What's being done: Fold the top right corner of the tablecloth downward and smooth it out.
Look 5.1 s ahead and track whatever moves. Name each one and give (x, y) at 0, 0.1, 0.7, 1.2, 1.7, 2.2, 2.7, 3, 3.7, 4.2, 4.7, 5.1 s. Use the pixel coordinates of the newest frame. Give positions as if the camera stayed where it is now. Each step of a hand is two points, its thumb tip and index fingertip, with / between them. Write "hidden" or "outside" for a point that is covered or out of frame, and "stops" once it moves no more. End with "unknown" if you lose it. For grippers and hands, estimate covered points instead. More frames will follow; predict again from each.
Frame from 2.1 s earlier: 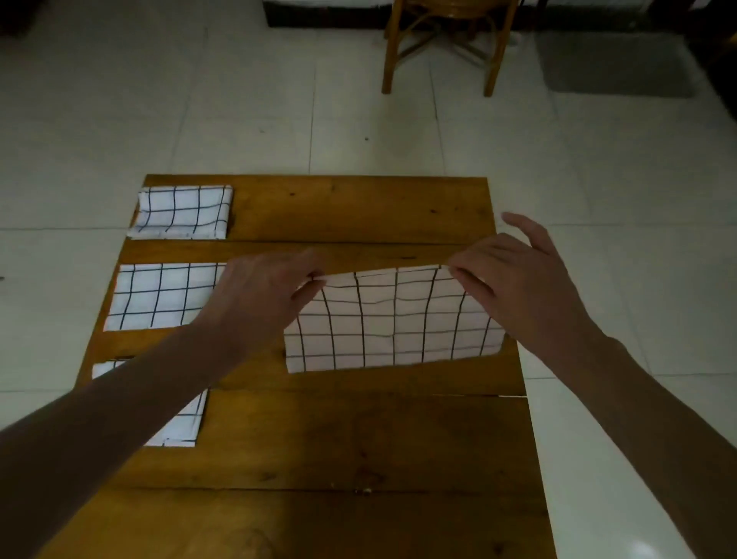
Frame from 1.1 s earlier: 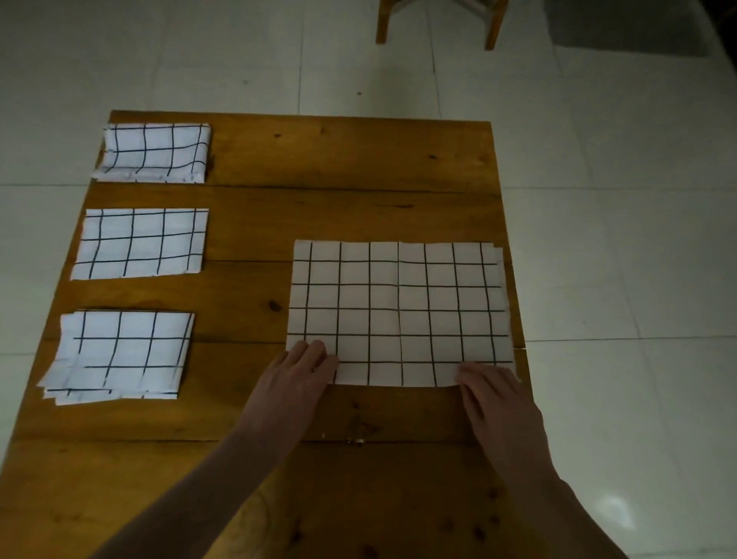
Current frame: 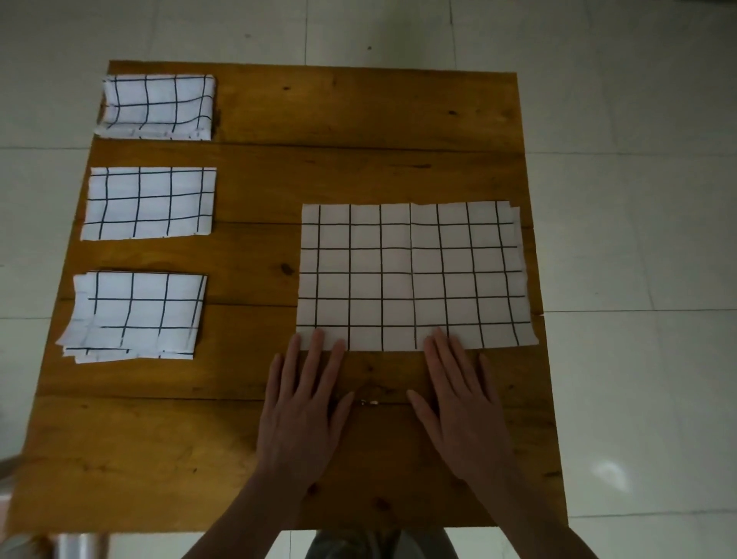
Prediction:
white checked cloth: (413, 277) (413, 277) (413, 277) (413, 277) (413, 277) (429, 288) (414, 283) (395, 280) (341, 262) (336, 269) (348, 277) (358, 284)
left hand: (351, 392)/(334, 344) (348, 393)/(334, 344) (347, 392)/(333, 343) (425, 375)/(412, 326) (444, 394)/(435, 344) (443, 391)/(436, 344) (397, 366)/(377, 321) (365, 367)/(343, 321) (316, 360)/(279, 307) (301, 353)/(288, 316) (309, 330)/(282, 299) (346, 356)/(342, 314)
right hand: (412, 389)/(432, 340) (431, 389)/(454, 342) (485, 370)/(529, 339) (493, 348)/(536, 324) (525, 341)/(546, 337) (537, 335)/(542, 334) (511, 322)/(513, 318) (442, 322)/(445, 303) (299, 310)/(298, 298) (321, 295)/(318, 280) (385, 271)/(393, 242) (392, 320)/(417, 292)

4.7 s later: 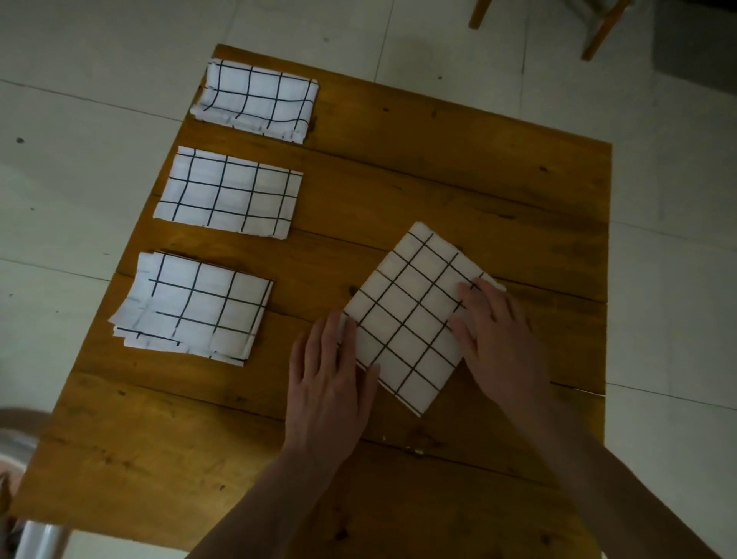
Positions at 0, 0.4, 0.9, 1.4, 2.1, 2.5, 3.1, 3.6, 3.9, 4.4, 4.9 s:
white checked cloth: (417, 315) (426, 324) (421, 327) (421, 327) (421, 327) (421, 327) (421, 327) (423, 327) (426, 328) (450, 335) (418, 325)
left hand: (370, 363)/(345, 322) (402, 398)/(404, 352) (390, 411)/(387, 360) (407, 415)/(384, 356) (428, 413)/(414, 354) (419, 430)/(396, 372) (408, 431)/(405, 377) (409, 430)/(407, 376) (414, 428)/(407, 373) (427, 427)/(426, 375) (394, 409)/(377, 356)
right hand: (458, 318)/(466, 288) (457, 371)/(482, 344) (403, 408)/(405, 364) (436, 409)/(462, 355) (463, 400)/(479, 356) (443, 413)/(468, 364) (467, 386)/(512, 355) (462, 371)/(497, 367) (472, 375)/(501, 357) (506, 370)/(499, 379) (419, 377)/(428, 334)

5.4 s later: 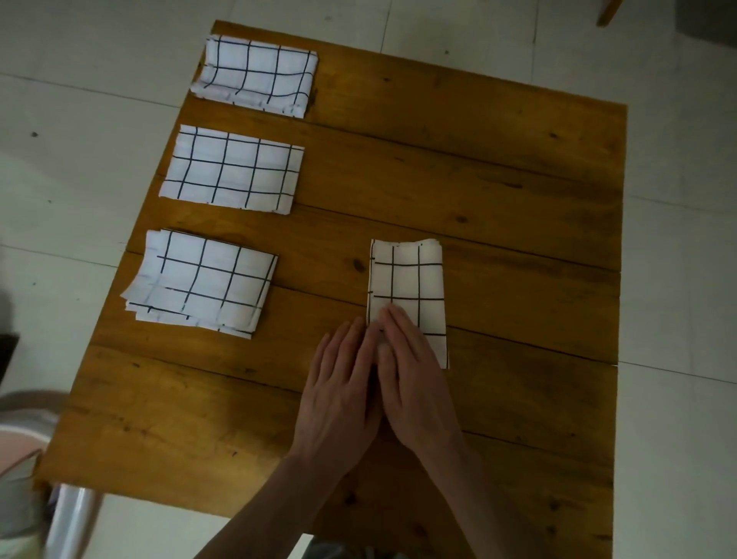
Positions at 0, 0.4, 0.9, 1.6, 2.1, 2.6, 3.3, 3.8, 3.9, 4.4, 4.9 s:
white checked cloth: (408, 303) (406, 304) (426, 305) (436, 297) (436, 297) (436, 297) (435, 299) (438, 297) (442, 298) (472, 291) (632, 349)
left hand: (383, 380)/(371, 329) (382, 377)/(375, 333) (385, 361)/(365, 315) (421, 388)/(410, 340) (420, 385)/(407, 337) (414, 384)/(404, 336) (416, 344)/(404, 321) (410, 312)/(374, 288) (408, 314)/(380, 293) (437, 284)/(448, 259) (670, 212)/(602, 161)
right hand: (381, 347)/(384, 309) (439, 293)/(473, 262) (458, 300)/(463, 295) (435, 375)/(439, 334) (420, 378)/(428, 335) (440, 382)/(460, 333) (475, 339)/(480, 327) (467, 311)/(511, 295) (466, 313)/(509, 297) (478, 297)/(513, 231) outside

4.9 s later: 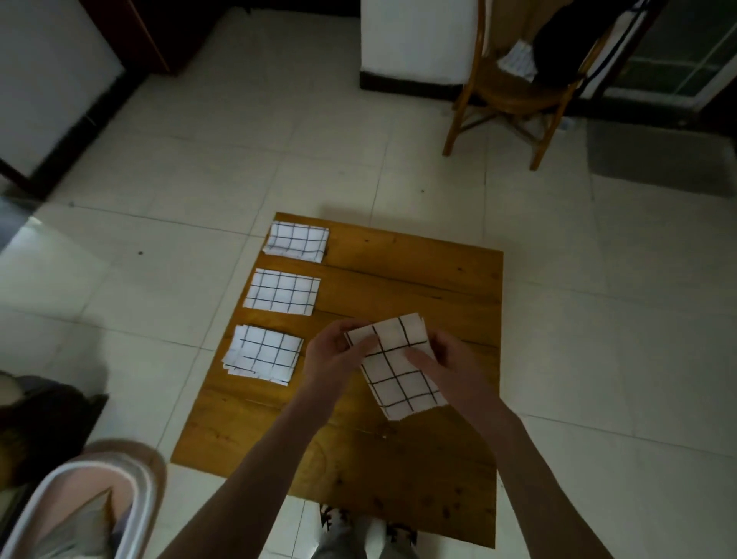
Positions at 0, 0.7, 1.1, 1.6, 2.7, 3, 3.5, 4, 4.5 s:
white checked cloth: (397, 367) (232, 439) outside outside (40, 180) (53, 171) (63, 277) (72, 362) (167, 408)
left hand: (374, 337)/(370, 327) (162, 453)/(176, 453) outside outside (10, 146)/(9, 156) (48, 134)/(50, 142) (83, 229)/(82, 241) (109, 316)/(113, 317) (191, 374)/(201, 378)
right hand: (408, 348)/(407, 336) (241, 422)/(231, 418) outside outside (52, 163)/(50, 187) (64, 162)/(68, 169) (56, 297)/(69, 302) (61, 398)/(58, 394) (153, 436)/(155, 434)

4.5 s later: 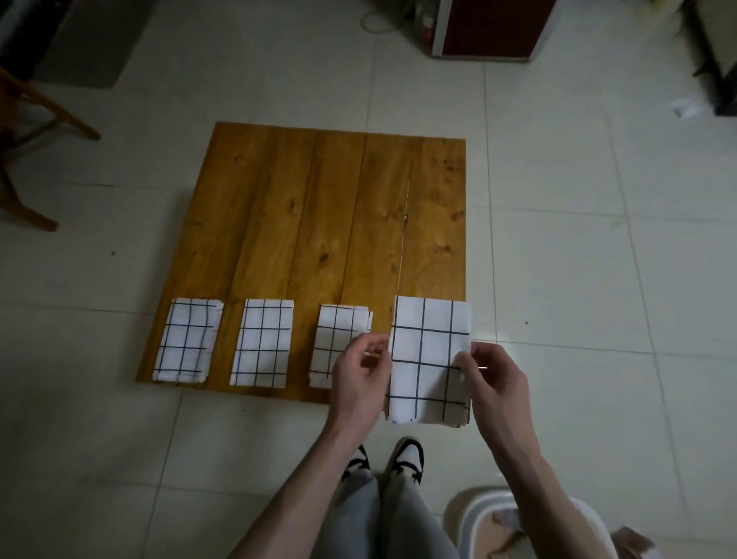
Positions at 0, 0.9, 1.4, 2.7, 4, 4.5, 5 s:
left hand: (387, 353)/(390, 335) (400, 359)/(399, 338) (395, 350)/(388, 327) outside (56, 313)/(68, 291) (157, 344)/(168, 328) (172, 352)/(175, 333)
right hand: (460, 355)/(458, 355) (442, 359)/(449, 350) (456, 356)/(472, 330) outside (89, 320)/(141, 287) (177, 350)/(198, 320) (187, 365)/(204, 335)

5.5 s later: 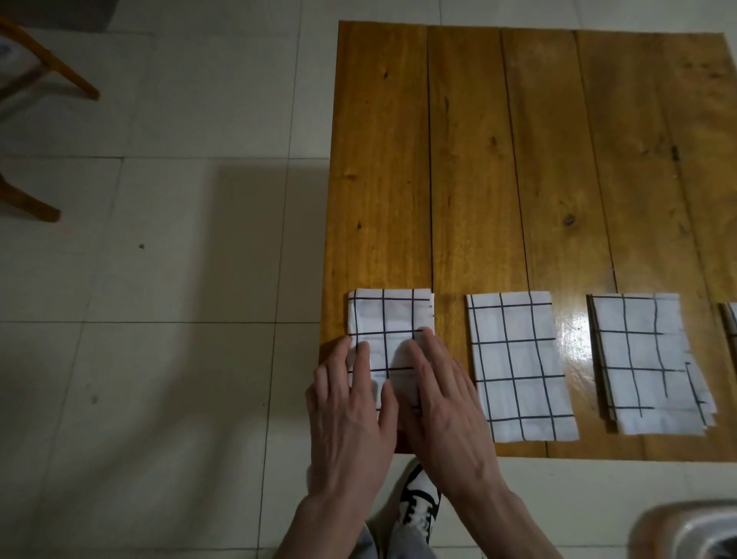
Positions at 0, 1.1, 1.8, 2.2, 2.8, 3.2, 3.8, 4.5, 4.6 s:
left hand: (383, 388)/(363, 352) (463, 382)/(446, 339) (518, 384)/(491, 346) (509, 376)/(484, 338) (506, 382)/(482, 346) (518, 387)/(489, 345) (648, 382)/(610, 336) (658, 389)/(615, 351) (654, 390)/(613, 351)
right hand: (397, 394)/(414, 341) (485, 396)/(506, 343) (539, 407)/(541, 351) (531, 397)/(531, 347) (528, 412)/(530, 361) (540, 414)/(554, 351) (672, 387)/(685, 339) (668, 405)/(677, 356) (659, 406)/(675, 357)

